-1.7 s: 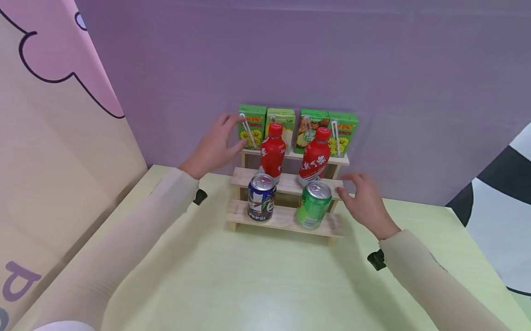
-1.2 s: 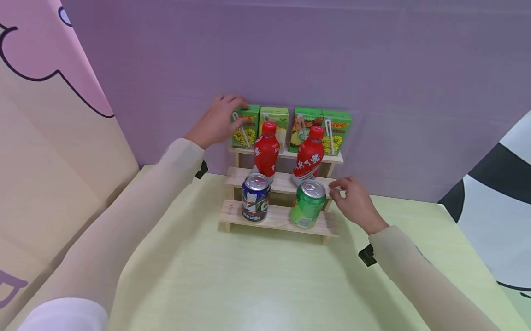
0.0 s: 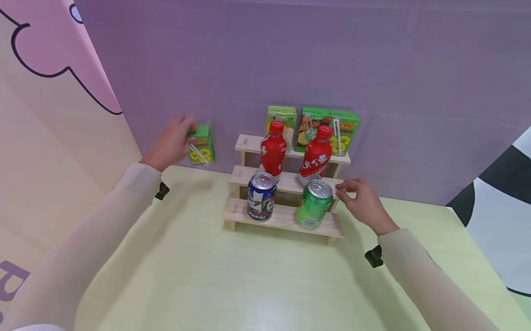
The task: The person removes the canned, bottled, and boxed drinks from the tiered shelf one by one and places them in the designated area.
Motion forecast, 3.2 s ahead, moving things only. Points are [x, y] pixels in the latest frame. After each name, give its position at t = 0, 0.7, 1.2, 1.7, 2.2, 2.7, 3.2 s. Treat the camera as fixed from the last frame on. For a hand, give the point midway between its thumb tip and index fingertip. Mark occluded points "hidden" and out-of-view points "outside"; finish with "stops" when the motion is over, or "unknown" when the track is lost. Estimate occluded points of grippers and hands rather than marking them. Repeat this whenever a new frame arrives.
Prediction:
green drink carton with yellow flower: [200, 145] [193, 170] [196, 170] [198, 172] [198, 172] hidden hidden
left hand: [208, 139] [202, 163] [204, 164] [212, 156] [243, 131] [271, 119] [286, 120]

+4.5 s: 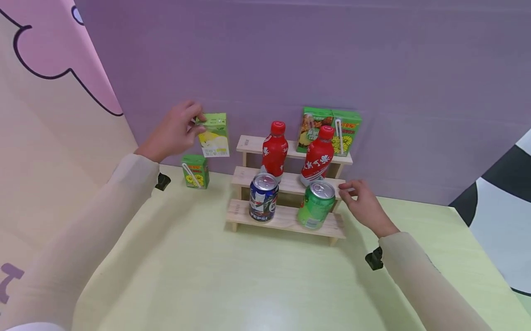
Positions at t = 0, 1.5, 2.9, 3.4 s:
pale green and yellow drink carton: [214, 135] [217, 172] stops
left hand: [216, 130] [223, 165] [248, 138] [289, 126]

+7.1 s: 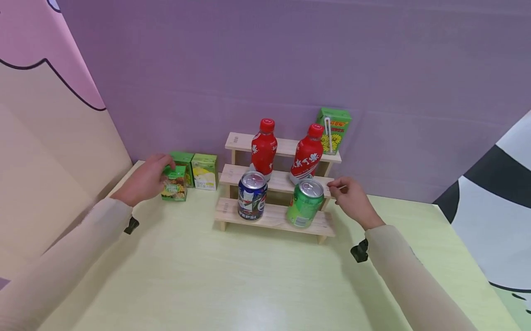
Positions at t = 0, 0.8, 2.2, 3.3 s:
green drink carton with fruit picture: [173, 183] [178, 181] hidden [175, 171]
left hand: [182, 174] [188, 174] [250, 142] [342, 120]

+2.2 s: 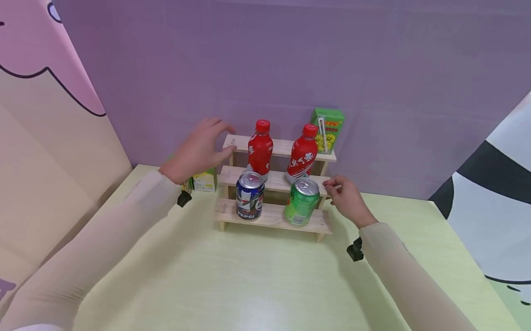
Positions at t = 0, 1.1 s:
left hand: [246, 143] [335, 120]

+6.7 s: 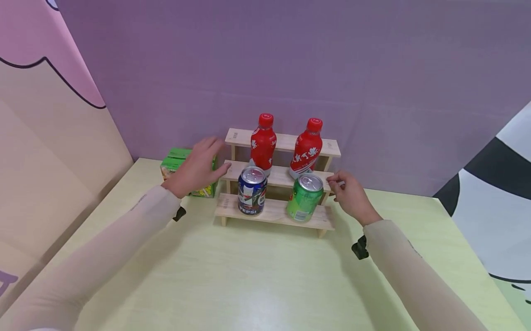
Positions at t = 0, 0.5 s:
left hand: [241, 157] [273, 137]

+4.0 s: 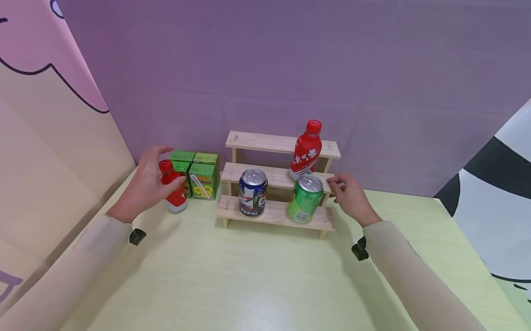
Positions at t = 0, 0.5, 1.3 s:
left hand: [192, 165] [229, 157] [288, 141]

